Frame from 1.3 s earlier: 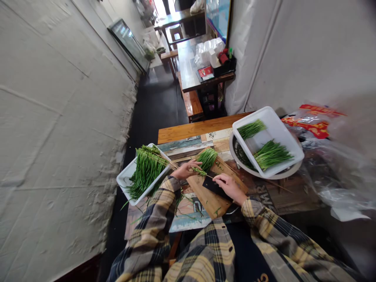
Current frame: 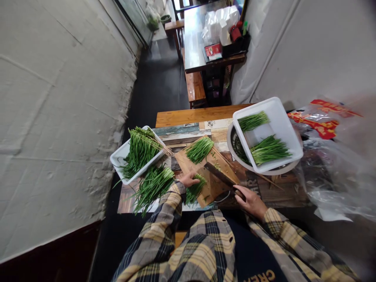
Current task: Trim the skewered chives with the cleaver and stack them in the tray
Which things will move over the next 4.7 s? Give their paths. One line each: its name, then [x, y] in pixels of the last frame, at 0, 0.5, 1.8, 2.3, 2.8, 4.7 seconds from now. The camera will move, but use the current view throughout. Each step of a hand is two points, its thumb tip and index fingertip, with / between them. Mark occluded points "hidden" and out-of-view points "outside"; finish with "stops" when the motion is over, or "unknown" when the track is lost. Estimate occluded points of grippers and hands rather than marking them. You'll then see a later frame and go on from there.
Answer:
skewer of green chives: [195, 188] [196, 181] [200, 180] [201, 184] [202, 185] [211, 184]
left hand: [202, 182]/[202, 180] [206, 179]/[199, 167] [202, 171]/[204, 172] [202, 174]/[204, 174] [202, 176]/[203, 178] [208, 170]/[208, 173]
right hand: [237, 197]/[232, 186] [233, 196]/[229, 188] [234, 192]/[232, 181] [227, 190]/[225, 184] [214, 186]/[214, 188] [223, 181]/[222, 184]

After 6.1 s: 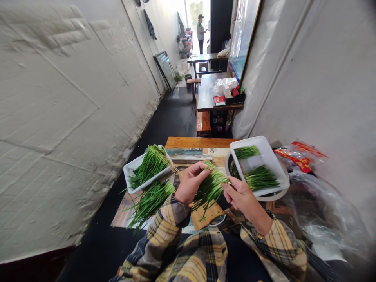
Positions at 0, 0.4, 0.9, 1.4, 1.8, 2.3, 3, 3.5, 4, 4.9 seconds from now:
right hand: [221, 183]/[222, 190] [218, 182]/[217, 188] [217, 180]/[216, 185] [216, 179]/[215, 182] [216, 177]/[219, 185] [219, 176]/[221, 183] [221, 179]/[224, 188] [221, 181]/[222, 188] [219, 180]/[221, 185] [216, 180]/[219, 186]

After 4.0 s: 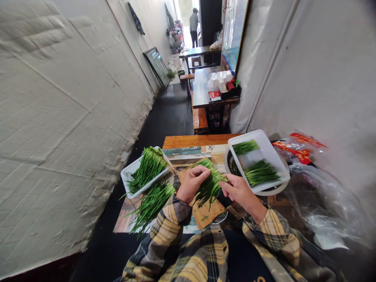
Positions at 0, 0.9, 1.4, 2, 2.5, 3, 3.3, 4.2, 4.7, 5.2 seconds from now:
dark steel cleaver: [225, 200] [225, 200] [225, 200] [219, 190] [219, 190] [212, 192] [210, 192] [209, 193] [215, 194] [217, 190]
skewer of green chives: [210, 186] [206, 190] [197, 194] [198, 193] [194, 197] [193, 199] [193, 199] [193, 199] [193, 198] [198, 196]
left hand: [211, 172]/[210, 178] [212, 172]/[208, 178] [203, 182]/[200, 185] [200, 188]/[200, 183] [204, 200]/[202, 188] [203, 201]/[202, 188] [204, 201]/[202, 188] [202, 201]/[202, 188] [203, 201]/[202, 188] [199, 190]/[197, 188]
right hand: [218, 182]/[220, 187] [215, 181]/[219, 187] [219, 194]/[217, 191] [234, 214]/[230, 202] [232, 214]/[230, 207] [222, 211]/[221, 207] [221, 211]/[220, 208] [216, 210]/[215, 207] [229, 220]/[226, 212] [231, 211]/[230, 200]

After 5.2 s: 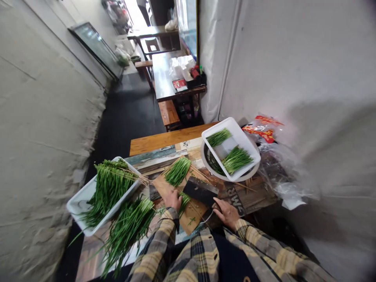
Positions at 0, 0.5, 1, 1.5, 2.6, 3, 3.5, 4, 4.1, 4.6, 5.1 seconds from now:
skewer of green chives: [180, 204] [182, 209] [183, 212] [183, 217] [181, 188] [191, 193] [204, 186] [215, 179] [216, 179] [213, 172] [208, 177]
left hand: [181, 196]/[178, 195] [180, 200]/[180, 200] [181, 203]/[181, 202] [180, 208]/[180, 208] [175, 188]/[182, 188] [191, 179]/[182, 191] [205, 180]/[205, 180] [213, 175]/[210, 179] [216, 176]/[211, 181] [217, 161]/[215, 164] [216, 158]/[211, 165]
right hand: [217, 210]/[214, 198] [215, 211]/[211, 206] [201, 218]/[201, 219] [200, 218]/[201, 220] [199, 187]/[197, 192] [212, 183]/[209, 188] [218, 182]/[214, 187] [226, 179]/[222, 183] [227, 179]/[223, 183] [230, 168]/[227, 174] [224, 164]/[222, 166]

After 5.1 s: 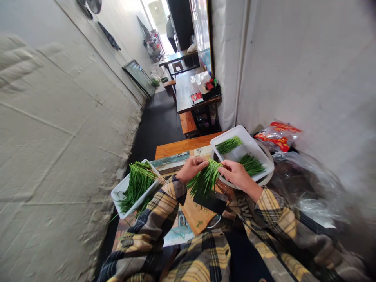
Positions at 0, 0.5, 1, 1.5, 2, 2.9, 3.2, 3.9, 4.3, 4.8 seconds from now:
skewer of green chives: [205, 179] [222, 166] [234, 141] [228, 143] [228, 142] [229, 140] [228, 141] [230, 146] stops
left hand: [211, 163]/[209, 169] [220, 155]/[220, 155] [193, 167]/[194, 168] [193, 172]/[193, 173] [194, 174]/[194, 175] [194, 178]/[195, 179] [194, 181]/[195, 183] [189, 180]/[190, 179] [194, 172]/[192, 167] [195, 172]/[193, 170]
right hand: [220, 168]/[219, 170] [234, 157]/[230, 157] [248, 132]/[245, 134] [240, 137]/[239, 135] [240, 137]/[238, 133] [235, 147]/[231, 146] [233, 146]/[231, 138] [231, 165]/[228, 160] [224, 204]/[221, 200] [226, 215]/[224, 209]

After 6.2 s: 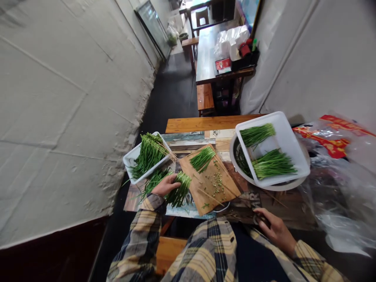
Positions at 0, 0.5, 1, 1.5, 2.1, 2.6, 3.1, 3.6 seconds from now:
dark steel cleaver: [244, 204] [222, 196] [224, 185] [218, 185] stops
skewer of green chives: [178, 189] [189, 192] [193, 189] [196, 186] [197, 187] [197, 186] [197, 186] hidden
left hand: [183, 184]/[186, 180] [194, 190]/[197, 185] unknown
right hand: [260, 221]/[254, 214] [240, 213]/[239, 215] [236, 201]/[236, 203] [226, 204]/[226, 198] [223, 205]/[221, 197] [222, 204]/[220, 196] [222, 202]/[220, 196] [222, 200]/[220, 195]

